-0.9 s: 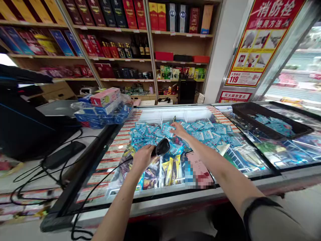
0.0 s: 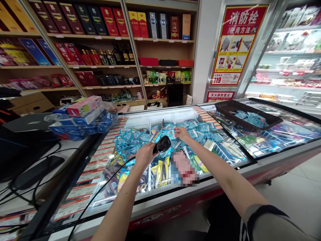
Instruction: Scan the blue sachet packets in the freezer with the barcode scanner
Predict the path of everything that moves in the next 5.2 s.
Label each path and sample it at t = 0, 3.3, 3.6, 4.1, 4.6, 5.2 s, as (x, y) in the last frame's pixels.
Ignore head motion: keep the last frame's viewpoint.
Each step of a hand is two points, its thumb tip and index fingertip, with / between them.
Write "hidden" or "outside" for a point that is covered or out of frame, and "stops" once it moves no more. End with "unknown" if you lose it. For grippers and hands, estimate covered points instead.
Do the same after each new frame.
black barcode scanner: (162, 145) (148, 152) (150, 152) (160, 146) (163, 142) (164, 141)
blue sachet packet: hidden (148, 137) (157, 131) (171, 130) (172, 132) (175, 133)
left hand: (158, 152)/(157, 147) (141, 161)/(142, 154) (144, 159)/(145, 152) (155, 153)/(154, 148) (158, 150)/(157, 144) (160, 150)/(158, 144)
right hand: (175, 135)/(174, 131) (152, 140)/(154, 132) (160, 134)/(161, 128) (175, 132)/(175, 129) (177, 133)/(176, 131) (178, 133)/(177, 132)

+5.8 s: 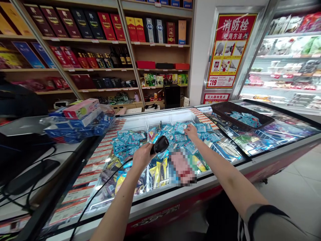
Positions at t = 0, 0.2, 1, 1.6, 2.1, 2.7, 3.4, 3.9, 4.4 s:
black barcode scanner: (160, 145) (158, 147) (154, 151) (147, 155) (149, 153) (157, 147) (162, 144) (162, 144) (159, 148)
blue sachet packet: hidden hidden hidden hidden hidden (167, 137) (170, 137) (172, 136) (185, 129)
left hand: (155, 153)/(154, 147) (153, 154)/(152, 149) (148, 159)/(148, 153) (141, 163)/(142, 156) (142, 161)/(143, 155) (152, 156)/(151, 150) (156, 153)/(156, 147) (157, 153)/(156, 147) (154, 156)/(153, 150)
right hand: (184, 130)/(186, 126) (189, 128)/(191, 124) (170, 143)/(169, 133) (153, 149)/(148, 140) unknown

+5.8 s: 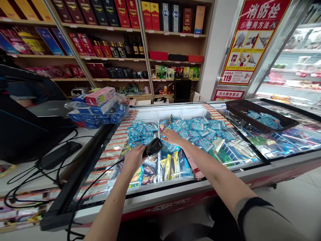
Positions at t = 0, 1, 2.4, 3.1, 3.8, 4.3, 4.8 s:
black barcode scanner: (153, 147) (153, 147) (183, 135) (181, 136) (173, 139) (160, 142) (150, 139)
blue sachet packet: hidden (160, 136) (189, 130) (195, 124) hidden hidden hidden
left hand: (147, 156)/(148, 148) (146, 156)/(147, 147) (179, 143)/(176, 138) (176, 143)/(175, 137) (168, 146)/(166, 142) (155, 149)/(156, 141) (145, 146)/(145, 141)
right hand: (162, 139)/(160, 135) (161, 143)/(163, 133) (193, 132)/(193, 133) (199, 126)/(201, 122) (186, 128)/(186, 126) (163, 130)/(159, 124) (158, 129)/(157, 128)

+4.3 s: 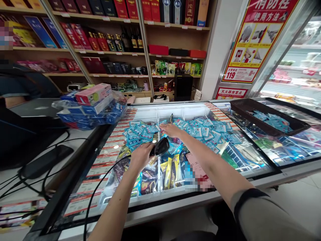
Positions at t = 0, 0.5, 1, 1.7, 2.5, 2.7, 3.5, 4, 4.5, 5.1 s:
black barcode scanner: (161, 147) (150, 143) (153, 144) (180, 137) (180, 140) (178, 140) (156, 149) (153, 147) (156, 145) (175, 139)
blue sachet packet: hidden (154, 131) (162, 128) (187, 131) (195, 125) (195, 124) hidden hidden hidden hidden
blue sachet packet: hidden hidden hidden hidden hidden hidden hidden (159, 134) (165, 132) (183, 133)
left hand: (155, 155)/(156, 146) (144, 152)/(144, 145) (147, 153)/(147, 146) (175, 146)/(173, 139) (174, 148)/(171, 143) (173, 148)/(170, 143) (149, 157)/(149, 150) (147, 155)/(146, 149) (150, 154)/(149, 148) (170, 148)/(168, 142)
right hand: (163, 132)/(159, 126) (158, 132)/(158, 130) (165, 133)/(165, 124) (190, 134)/(188, 127) (197, 127)/(199, 120) (198, 126)/(200, 120) (162, 137)/(155, 133) (162, 134)/(164, 132) (167, 137)/(167, 128) (186, 135)/(184, 131)

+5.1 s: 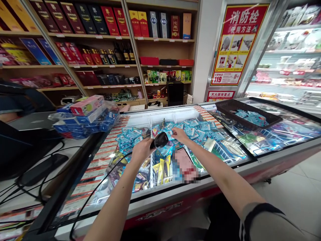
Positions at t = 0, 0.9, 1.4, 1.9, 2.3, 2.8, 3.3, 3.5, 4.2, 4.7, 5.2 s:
black barcode scanner: (160, 140) (161, 142) (154, 147) (139, 151) (120, 157) (120, 157) (141, 155) (145, 153) (148, 152) (155, 148) (154, 148)
blue sachet packet: (169, 135) (178, 127) hidden hidden hidden hidden hidden hidden hidden hidden hidden
bunch of blue sachet packets: (130, 139) (130, 139) (130, 139) (130, 139) (130, 139) (126, 146) (147, 139) (150, 139) (152, 135) stops
left hand: (155, 148)/(154, 143) (157, 150)/(155, 143) (149, 154)/(148, 149) (132, 160)/(134, 152) (112, 166)/(113, 158) (111, 167)/(113, 158) (134, 165)/(135, 156) (138, 162)/(139, 154) (141, 160)/(142, 154) (149, 156)/(149, 150) (148, 156)/(148, 150)
right hand: (172, 136)/(171, 132) (183, 127)/(184, 123) (174, 126)/(175, 122) (152, 136)/(152, 135) (125, 138)/(128, 130) (117, 147)/(118, 138) (140, 137)/(143, 132) (152, 131)/(153, 129) (169, 135)/(167, 131) (179, 131)/(177, 128) (160, 135)/(163, 132)

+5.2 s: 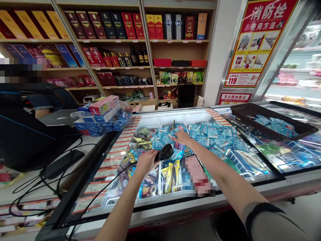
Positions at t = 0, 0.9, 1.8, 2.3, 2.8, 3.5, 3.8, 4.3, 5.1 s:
black barcode scanner: (166, 152) (173, 145) (178, 142) (171, 148) (165, 153) (165, 152) (166, 152) (176, 150) (180, 150)
blue sachet packet: hidden (182, 137) (187, 136) (203, 130) hidden hidden hidden hidden hidden
blue sachet packet: hidden hidden hidden hidden hidden (171, 142) (177, 140) (187, 139) (188, 144)
left hand: (159, 160)/(159, 154) (169, 153)/(167, 148) (175, 150)/(172, 146) (166, 156)/(164, 151) (160, 161)/(160, 154) (159, 160)/(159, 154) (161, 159)/(160, 154) (171, 158)/(169, 153) (175, 158)/(173, 153)
right hand: (172, 138)/(175, 135) (184, 138)/(185, 137) (189, 139)/(190, 137) (208, 131)/(208, 126) (180, 139)/(179, 138) (174, 151)/(174, 142) (180, 143)/(180, 136) (191, 140)/(192, 137) (192, 146)/(192, 144)

